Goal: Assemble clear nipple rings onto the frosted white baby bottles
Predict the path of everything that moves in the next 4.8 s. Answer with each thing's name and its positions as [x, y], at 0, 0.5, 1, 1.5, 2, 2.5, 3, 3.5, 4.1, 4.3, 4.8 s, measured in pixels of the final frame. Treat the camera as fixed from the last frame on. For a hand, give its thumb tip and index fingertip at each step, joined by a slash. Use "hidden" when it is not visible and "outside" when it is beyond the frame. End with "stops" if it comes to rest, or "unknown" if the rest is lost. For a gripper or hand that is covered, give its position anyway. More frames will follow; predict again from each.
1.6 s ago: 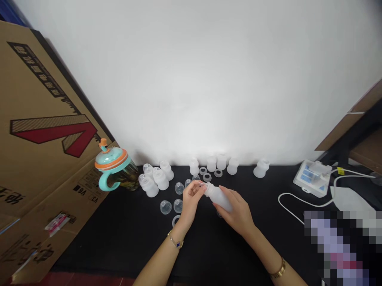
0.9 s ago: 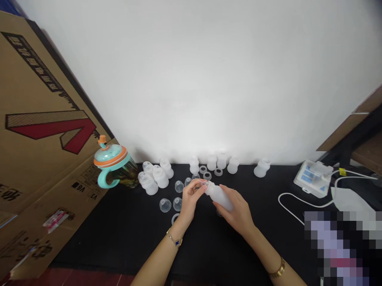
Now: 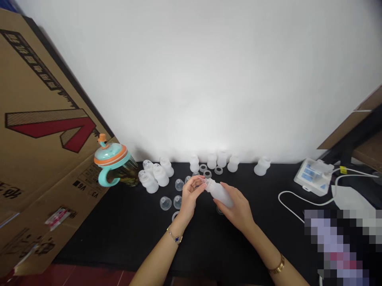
right hand: [218, 198]/[220, 183] [216, 199]/[221, 183] [216, 199]/[218, 185] [215, 200]/[219, 187] [216, 199]/[217, 187] [220, 193]/[219, 190] [220, 193]/[217, 185] [218, 198]/[218, 188] [220, 193]/[217, 189] [221, 191]/[217, 190] [224, 186]/[218, 187]

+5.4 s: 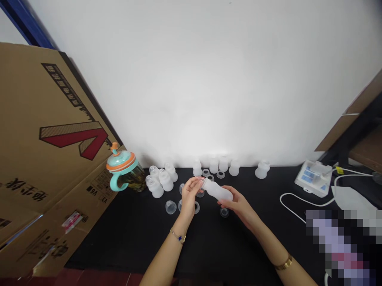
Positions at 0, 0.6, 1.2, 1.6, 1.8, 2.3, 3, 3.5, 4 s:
right hand: [221, 199]/[221, 188] [224, 193]/[220, 189] [226, 188]/[221, 187] [222, 196]/[222, 186] [221, 198]/[222, 186] [224, 191]/[222, 186] [225, 189]/[221, 188] [225, 188]/[221, 194] [227, 186]/[222, 203]

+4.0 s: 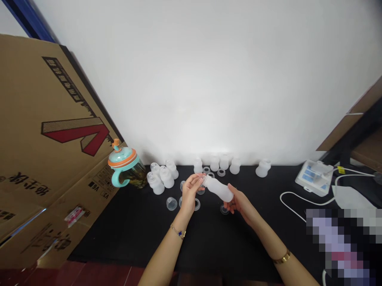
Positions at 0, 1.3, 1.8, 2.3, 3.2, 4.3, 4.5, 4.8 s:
right hand: [228, 184]/[223, 200] [223, 194]/[224, 182] [225, 190]/[223, 184] [226, 188]/[222, 188] [228, 185]/[221, 197] [222, 195]/[227, 181] stops

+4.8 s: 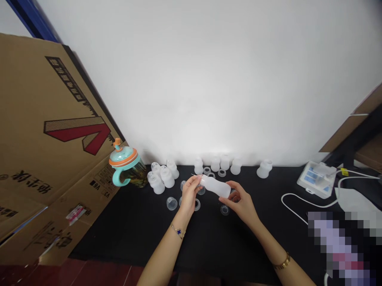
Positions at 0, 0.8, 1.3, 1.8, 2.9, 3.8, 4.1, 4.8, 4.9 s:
frosted white baby bottle: [216, 186] [216, 188] [216, 188] [216, 189] [216, 191] [214, 190] [213, 190] [210, 196] [212, 196]
clear nipple ring: [202, 180] [202, 180] [203, 180] [203, 181] [203, 182] [202, 181] [200, 182] [198, 189] [199, 189]
right hand: [221, 197]/[226, 184] [219, 200]/[226, 189] [219, 201]/[226, 191] [220, 202]/[227, 193] [221, 205]/[226, 196] [218, 202]/[222, 194] [217, 203]/[222, 189] [214, 208]/[214, 191] [214, 206]/[215, 191]

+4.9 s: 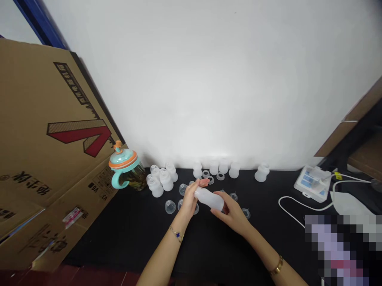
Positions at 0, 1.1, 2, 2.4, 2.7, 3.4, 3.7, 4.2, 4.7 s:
frosted white baby bottle: [210, 199] [214, 206] [214, 208] [215, 208] [214, 208] [213, 207] [212, 202] stops
left hand: [200, 178]/[207, 180] [204, 181]/[213, 185] [203, 182]/[214, 188] [204, 183]/[215, 189] [204, 183]/[215, 189] [203, 182]/[214, 187] [200, 179]/[209, 182] [209, 185]/[210, 188] [209, 186]/[210, 188]
right hand: [213, 209]/[214, 194] [214, 209]/[212, 209] [215, 210]/[215, 214] [216, 210]/[216, 215] [216, 207]/[215, 214] [215, 209]/[214, 214] [210, 210]/[210, 203] stops

